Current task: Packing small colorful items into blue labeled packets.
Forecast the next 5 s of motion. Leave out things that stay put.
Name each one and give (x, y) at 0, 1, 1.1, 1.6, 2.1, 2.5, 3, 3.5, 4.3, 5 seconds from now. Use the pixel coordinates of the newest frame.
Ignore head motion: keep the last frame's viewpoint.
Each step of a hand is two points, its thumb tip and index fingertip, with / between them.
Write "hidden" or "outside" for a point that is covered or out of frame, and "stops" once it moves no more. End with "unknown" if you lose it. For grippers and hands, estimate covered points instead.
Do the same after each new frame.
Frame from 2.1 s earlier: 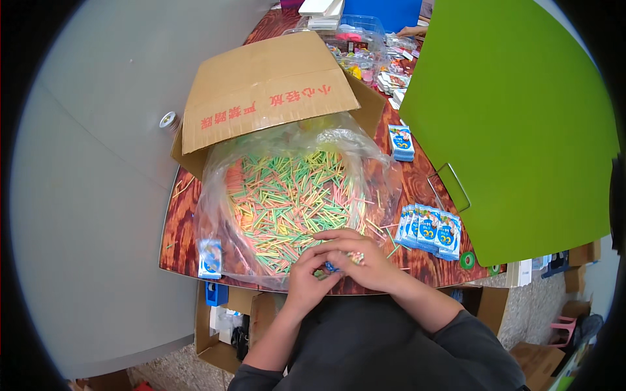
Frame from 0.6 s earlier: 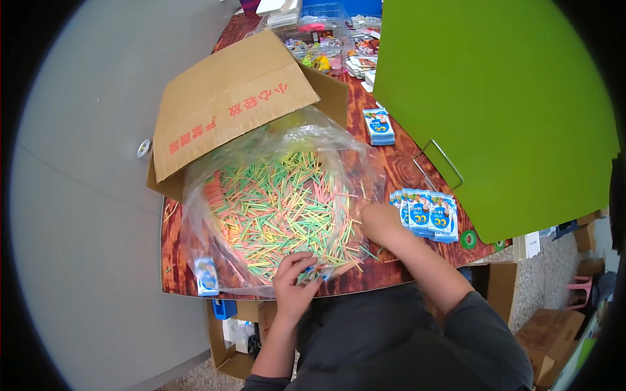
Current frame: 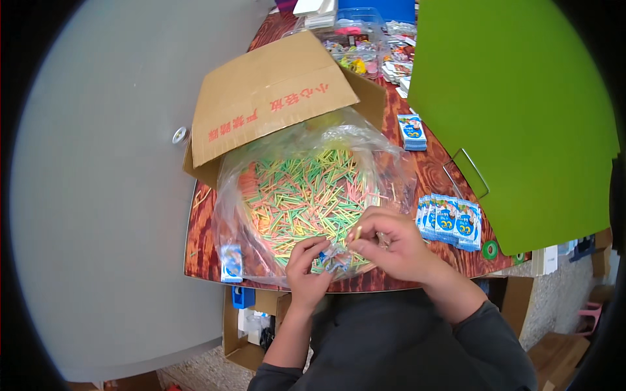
blue labeled packet: (334, 258) (346, 250) (347, 249) (367, 258) (350, 276) (412, 247) (460, 217) (452, 221) stops
blue labeled packet: (231, 262) (231, 262) (231, 262) (231, 262) (231, 262) (231, 262) (231, 262) (230, 252) (199, 264) (352, 252)
bunch of colorful sticks: (341, 256) (349, 249) (350, 247) hidden hidden hidden hidden hidden hidden hidden
left hand: (331, 264)/(327, 242) (342, 260)/(338, 238) (344, 260)/(339, 238) (372, 272)/(369, 256) (356, 275)/(354, 265) (358, 286)/(343, 246) (231, 275)/(215, 261) (237, 269)/(233, 266) (210, 271)/(211, 271) (350, 258)/(349, 253)
right hand: (354, 246)/(357, 241) (361, 252)/(358, 233) (362, 256)/(362, 233) (387, 258)/(390, 253) (361, 279)/(350, 268) (412, 248)/(411, 239) (455, 211)/(466, 195) (355, 251)/(354, 238) (368, 271)/(366, 258) (367, 255)/(368, 241)

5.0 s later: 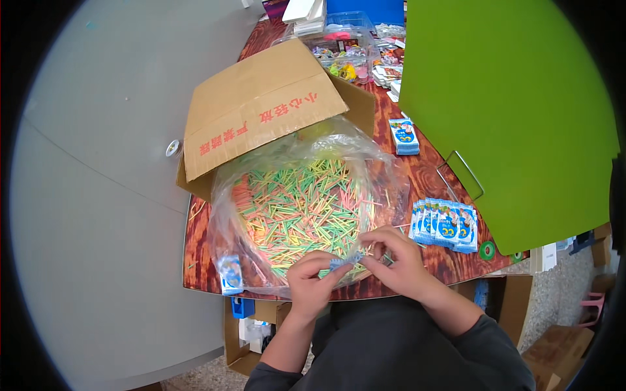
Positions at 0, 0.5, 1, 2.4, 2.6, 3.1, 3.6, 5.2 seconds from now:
blue labeled packet: (344, 263) (343, 266) (349, 272) (307, 284) (295, 285) (321, 258) (311, 253) (345, 284)
bunch of colorful sticks: hidden hidden hidden hidden hidden (352, 194) (345, 234) (352, 238)
left hand: (344, 268)/(343, 262) (341, 275)/(335, 269) (355, 274)/(345, 250) (301, 292)/(295, 277) (294, 293)/(287, 279) (329, 272)/(324, 259) (316, 263)/(319, 240) (350, 279)/(349, 268)
right hand: (360, 264)/(361, 251) (360, 281)/(359, 261) (356, 308)/(359, 287) (334, 231)/(345, 210) (337, 232)/(345, 220) (332, 195)/(336, 203) (317, 232)/(332, 238) (330, 235)/(338, 235)

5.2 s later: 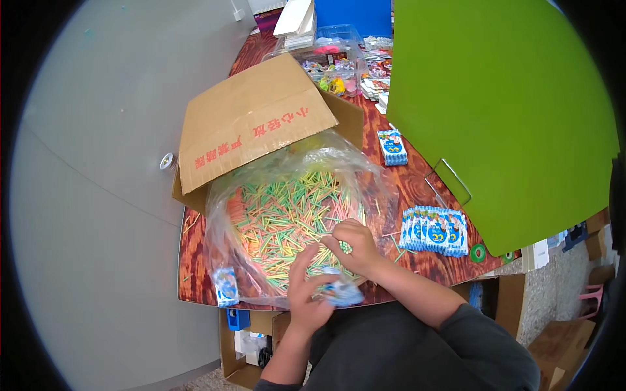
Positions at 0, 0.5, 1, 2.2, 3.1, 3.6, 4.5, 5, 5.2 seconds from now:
blue labeled packet: (339, 289) (310, 258) (312, 258) (294, 280) (305, 292) (307, 293) (324, 276) (335, 264) (342, 264)
bunch of colorful sticks: (344, 246) (340, 258) (344, 235) (348, 261) (353, 261) (356, 264) (340, 257) (332, 263) (339, 260)
left hand: (344, 286)/(343, 275) (312, 261)/(318, 245) (311, 258)/(318, 254) (310, 283)/(304, 265) (325, 297)/(317, 281) (326, 298)/(319, 283) (338, 278)/(333, 262) (349, 269)/(335, 251) (354, 276)/(346, 254)
right hand: (323, 244)/(331, 244) (313, 251)/(328, 250) (320, 229)/(319, 237) (322, 247)/(331, 250) (327, 247)/(337, 248) (328, 251)/(338, 250) (321, 261)/(306, 256) (346, 268)/(345, 247) (357, 265)/(356, 240)

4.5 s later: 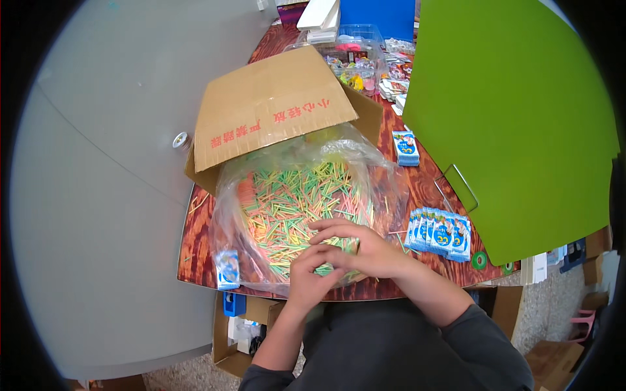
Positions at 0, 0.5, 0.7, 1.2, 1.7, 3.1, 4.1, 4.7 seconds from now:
blue labeled packet: (332, 265) (344, 255) (352, 255) (352, 271) (372, 282) (454, 231) (447, 232) (447, 232)
blue labeled packet: (227, 269) (227, 269) (227, 269) (227, 269) (227, 269) (227, 269) (230, 264) (199, 269)
bunch of colorful sticks: (350, 247) (339, 254) (347, 251) hidden hidden hidden hidden hidden
left hand: (343, 270)/(340, 254) (355, 262)/(343, 243) (359, 269)/(354, 247) (352, 278)/(351, 266) (364, 285)/(363, 280) (295, 278)/(291, 263) (232, 279)/(231, 281) (206, 273)/(207, 272)
right hand: (332, 249)/(315, 244) (354, 260)/(356, 238) (365, 258)/(367, 232) (348, 278)/(338, 261) (367, 280)/(355, 270) (449, 228)/(452, 213) (345, 250)/(333, 233) (349, 251)/(335, 230)

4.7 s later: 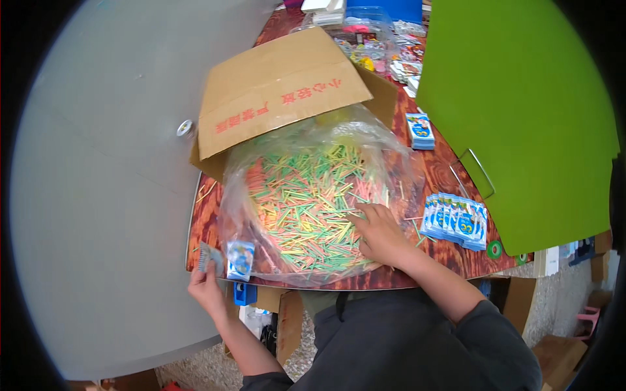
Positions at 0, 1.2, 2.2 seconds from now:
blue labeled packet: (209, 259) (356, 254) (367, 282)
left hand: (217, 263)/(217, 262) (348, 258)/(347, 247) (352, 287)/(355, 272)
right hand: (365, 238)/(350, 216) (367, 271)/(365, 257) (362, 309)/(358, 287)

